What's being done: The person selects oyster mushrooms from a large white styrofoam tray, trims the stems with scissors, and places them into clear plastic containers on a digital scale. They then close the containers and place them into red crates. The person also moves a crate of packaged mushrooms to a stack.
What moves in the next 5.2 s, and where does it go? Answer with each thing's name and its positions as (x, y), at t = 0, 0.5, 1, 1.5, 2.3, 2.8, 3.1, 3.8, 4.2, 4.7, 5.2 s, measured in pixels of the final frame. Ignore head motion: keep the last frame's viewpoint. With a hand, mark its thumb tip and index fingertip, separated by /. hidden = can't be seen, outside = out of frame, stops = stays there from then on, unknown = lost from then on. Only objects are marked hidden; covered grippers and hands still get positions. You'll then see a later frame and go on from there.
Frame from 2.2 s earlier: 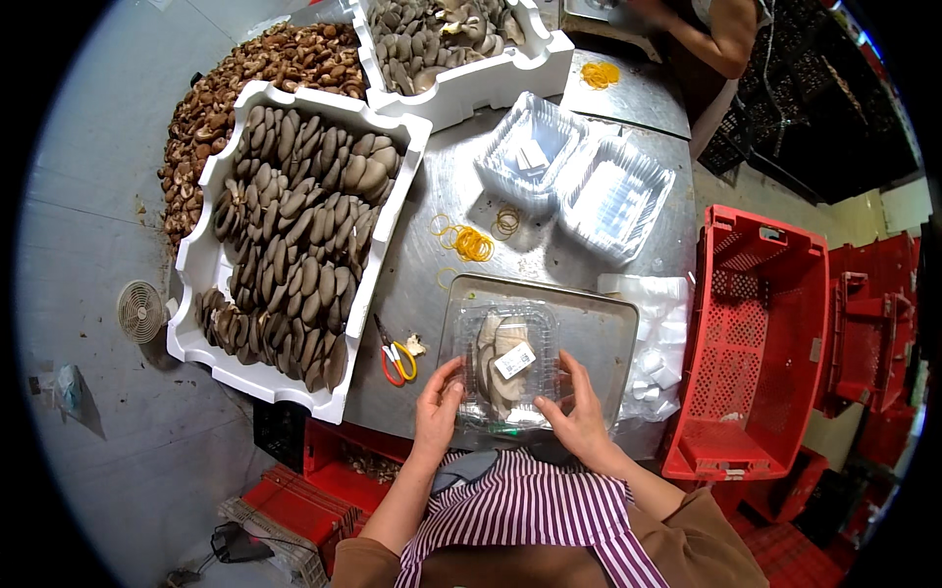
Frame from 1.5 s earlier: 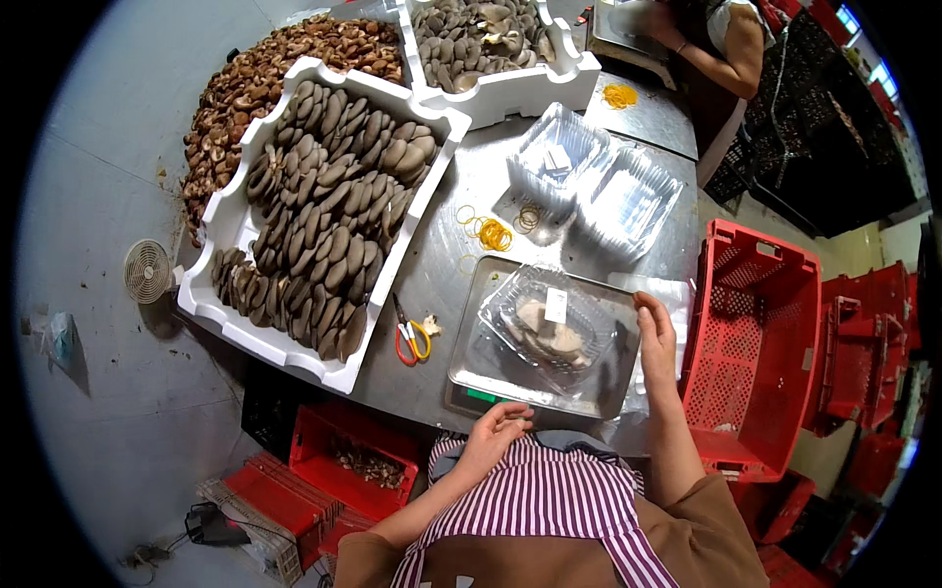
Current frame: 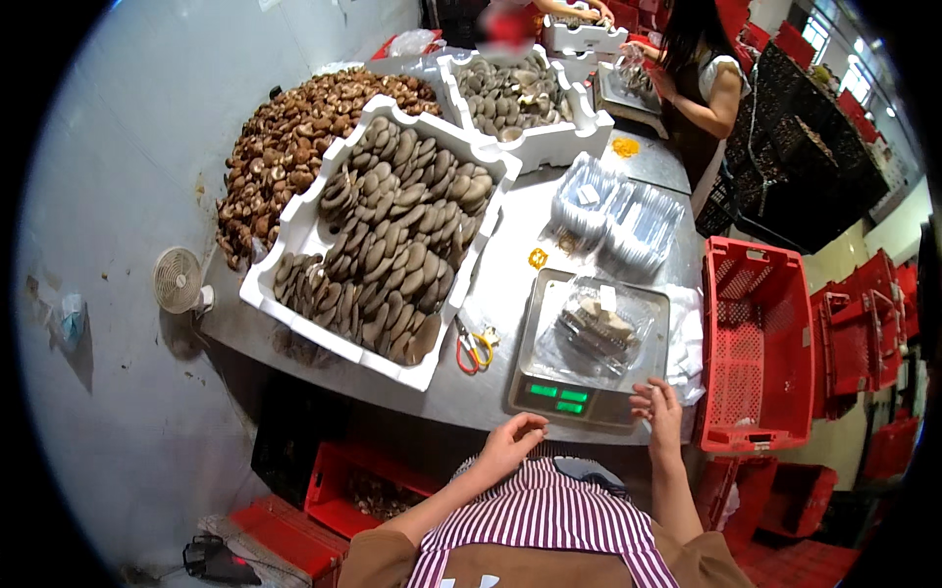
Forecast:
clear plastic clamshell container: (596, 329) (596, 329) (596, 329) (594, 333) (581, 317) stops
long-stemmed oyster mushroom cluster: hidden hidden hidden hidden hidden hidden hidden hidden hidden (319, 276) (322, 256)
left hand: (540, 434)/(546, 424) (739, 500)/(767, 481) (548, 327)/(552, 306) (541, 357)/(538, 353) (541, 375)/(540, 368) (466, 362)/(469, 353) (419, 340)/(422, 330) (362, 399)/(366, 392) (366, 391)/(370, 384) (362, 393)/(367, 387) (347, 350)/(349, 328)
right hand: (655, 390)/(648, 384) (635, 398)/(628, 402) (664, 368)/(661, 362) (630, 321)/(639, 301) (643, 229)/(641, 222) (677, 263)/(669, 256) (569, 222)/(557, 219) (310, 251)/(310, 255) (304, 256)/(306, 261) (309, 262)/(312, 262) (329, 224)/(326, 223)

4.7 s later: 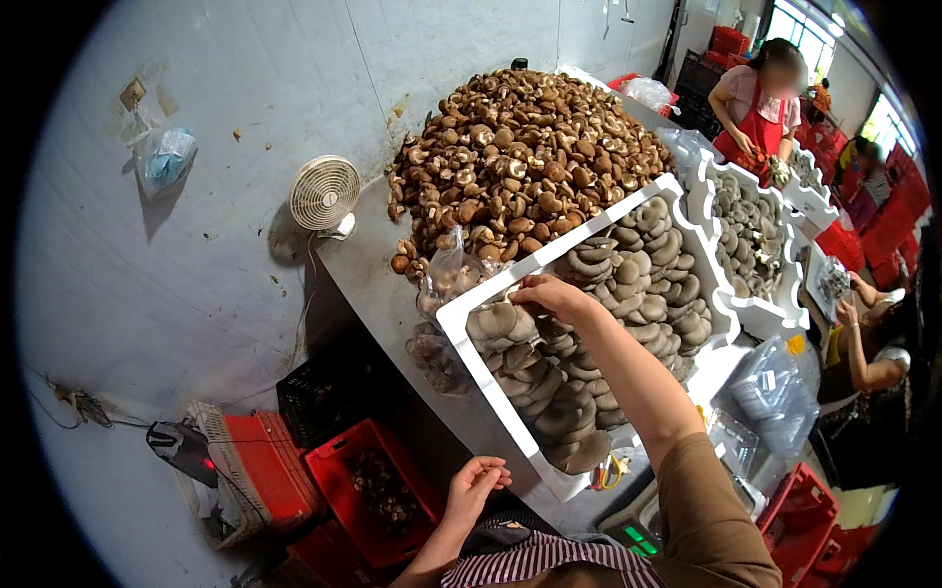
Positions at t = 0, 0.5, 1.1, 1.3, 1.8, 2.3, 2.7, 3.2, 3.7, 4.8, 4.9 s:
red and yellow scissors: (605, 473) (605, 473) (605, 473) (605, 473) (605, 473) (605, 473) (590, 455) (607, 526) (619, 511) (631, 482) (636, 484)
long-stemmed oyster mushroom cluster: (511, 316) (563, 335) (650, 481) (647, 509) (621, 524) (586, 512) (552, 483) (586, 433) (597, 445) (612, 463) (613, 466)
left hand: (497, 469)/(503, 463) (538, 452)/(541, 420) (623, 475)/(643, 468) (625, 500)/(641, 497) (609, 514)/(624, 509) (565, 508)/(581, 491) (527, 478)/(556, 471) (577, 447)/(575, 416) (590, 462)/(595, 434) (602, 478)/(607, 451) (602, 483)/(608, 455)
right hand: (510, 296)/(508, 294) (594, 310)/(586, 301) (668, 503)/(678, 487) (667, 540)/(677, 523) (712, 558)/(714, 553) (584, 510)/(591, 495) (589, 461)/(598, 449) (592, 517)/(582, 508) (614, 494)/(595, 485) (611, 490)/(615, 483) (615, 494)/(620, 486)

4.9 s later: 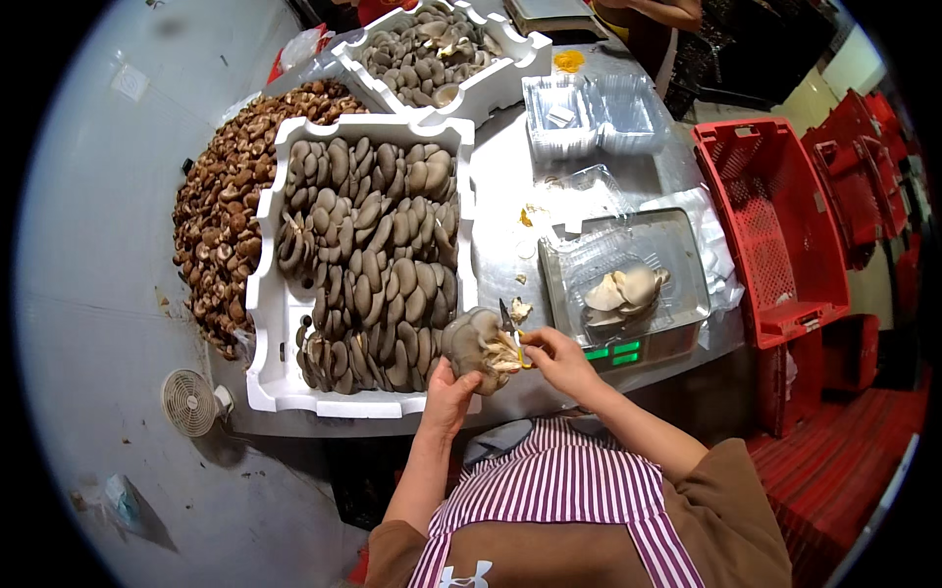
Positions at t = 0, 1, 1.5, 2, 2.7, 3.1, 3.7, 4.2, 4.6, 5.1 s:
long-stemmed oyster mushroom cluster: (480, 347) (513, 402) (527, 390) (529, 376) (511, 374) (507, 370) (508, 333) (496, 318) stops
small grey oyster mushroom cluster: hidden hidden hidden hidden (545, 353) (553, 345) (624, 280) (633, 272) (611, 256) (617, 269)
left hand: (480, 372)/(471, 341) (514, 424)/(503, 392) (527, 420)/(515, 385) (528, 409)/(513, 373) (506, 396)/(503, 368) (497, 392)/(500, 364) (515, 345)/(503, 328) (559, 329)/(525, 288) (605, 274)/(600, 249) (603, 289)/(605, 258)
right hand: (525, 354)/(526, 341) (527, 408)/(534, 377) (543, 399)/(553, 372) (547, 386)/(557, 360) (544, 369)/(541, 353) (551, 350)/(542, 348) (630, 304)/(635, 279) (647, 291)/(659, 265) (644, 274)/(652, 247) (695, 294)/(701, 272)

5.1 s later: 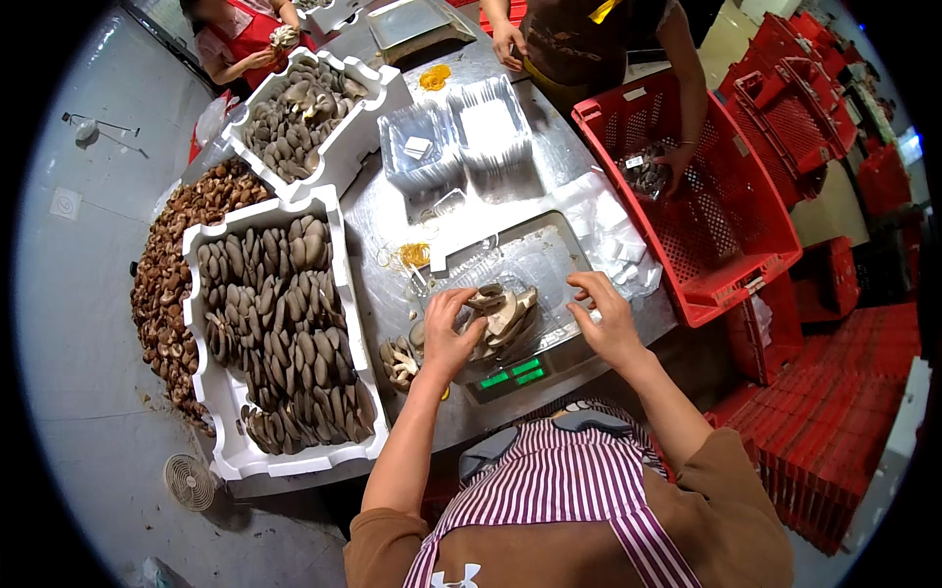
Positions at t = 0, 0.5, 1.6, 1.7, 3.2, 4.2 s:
left hand: (480, 319)/(473, 289) (459, 312)/(443, 281) (476, 303)/(468, 289) (478, 305)/(470, 289) (461, 314)/(448, 294) (468, 380)/(463, 373)
right hand: (574, 306)/(574, 282) (590, 283)/(584, 265) (561, 261)/(555, 254) (559, 261)/(553, 254) (465, 216)/(458, 216) (537, 274)/(516, 253)

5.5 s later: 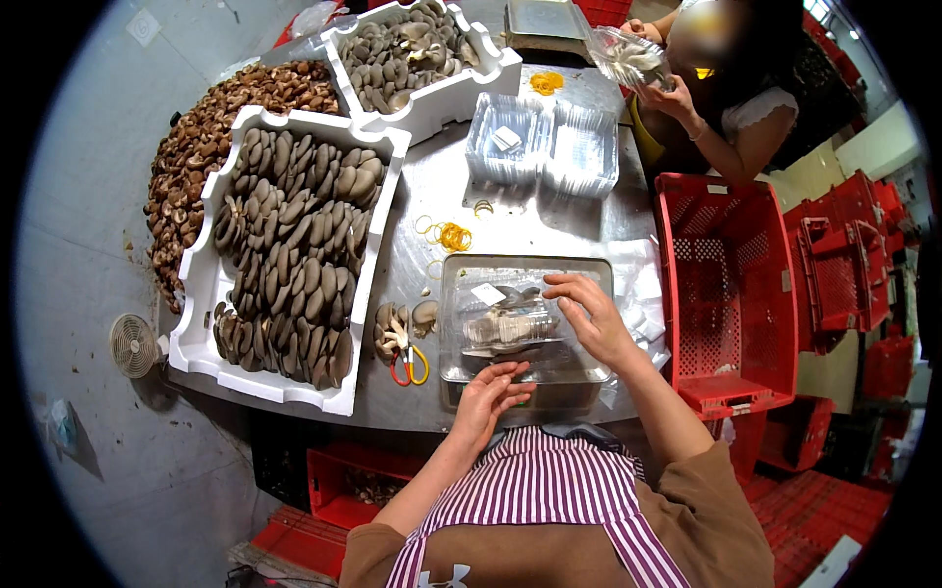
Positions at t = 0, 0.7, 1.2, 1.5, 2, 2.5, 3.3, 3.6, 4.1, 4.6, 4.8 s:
small grey oyster mushroom cluster: hidden hidden hidden hidden hidden (497, 293) (471, 313) (471, 313) (471, 313) (478, 297) (479, 295)
left hand: (507, 376)/(515, 366) (509, 365)/(519, 357) (490, 378)/(496, 371) (460, 333)/(460, 322) (507, 287)/(495, 264) (493, 294)/(488, 286) (456, 327)/(446, 315) (459, 325)/(451, 314) (457, 330)/(448, 315) (469, 311)/(459, 301) (476, 302)/(466, 292)
right hand: (562, 302)/(553, 296) (570, 289)/(561, 282) (582, 259)/(560, 251) (569, 310)/(559, 303) (535, 236)/(540, 237) (518, 233)/(520, 225) (553, 290)/(544, 269) (562, 305)/(549, 282) (563, 305)/(547, 279) (545, 253)/(539, 226) (543, 247)/(536, 222)

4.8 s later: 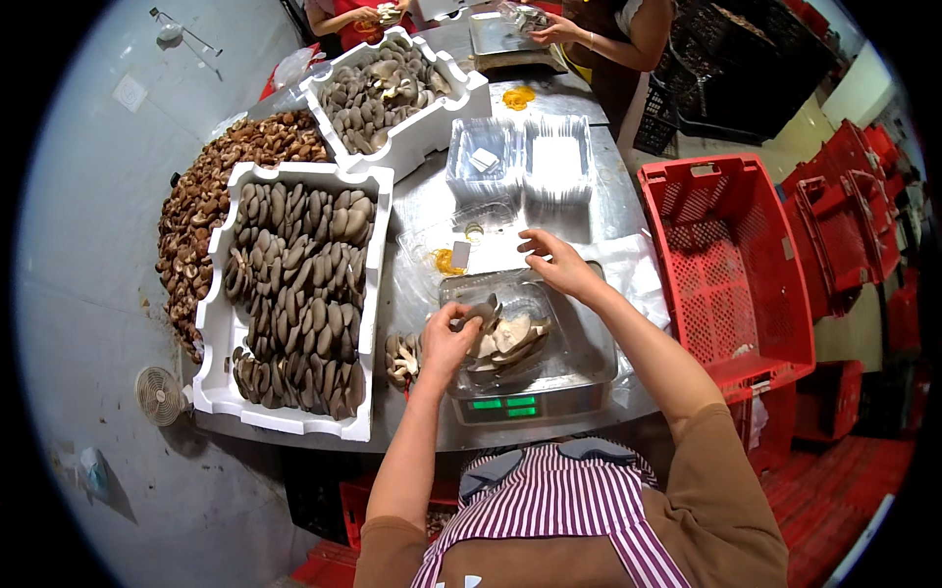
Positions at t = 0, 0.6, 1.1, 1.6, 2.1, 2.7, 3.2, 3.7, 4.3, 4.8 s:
large oyster mushroom cluster with pale underside: (509, 343) (509, 343) (497, 351) (501, 349) (510, 329) (535, 336) (514, 318) (507, 311) stops
small grey oyster mushroom cluster: (478, 313) (471, 302) (433, 350) (463, 381) (465, 385) (457, 391) (434, 384) (428, 381) (453, 385) (508, 364)
left hand: (476, 320)/(466, 311) (461, 292)/(465, 289) (412, 348)/(421, 333) (440, 382)/(448, 363) (443, 384)/(453, 369) (439, 382)/(450, 368) (410, 378)/(429, 366) (407, 374)/(423, 363) (437, 377)/(450, 369) (490, 361)/(495, 338)
right hand: (532, 258)/(523, 235) (544, 295)/(538, 270) (530, 380)/(482, 328) (536, 369)/(483, 329) (514, 340)/(490, 319) (542, 309)/(538, 319) (534, 315)/(553, 331) (488, 370)/(495, 347) (463, 396)/(476, 378) (513, 387)/(523, 365)

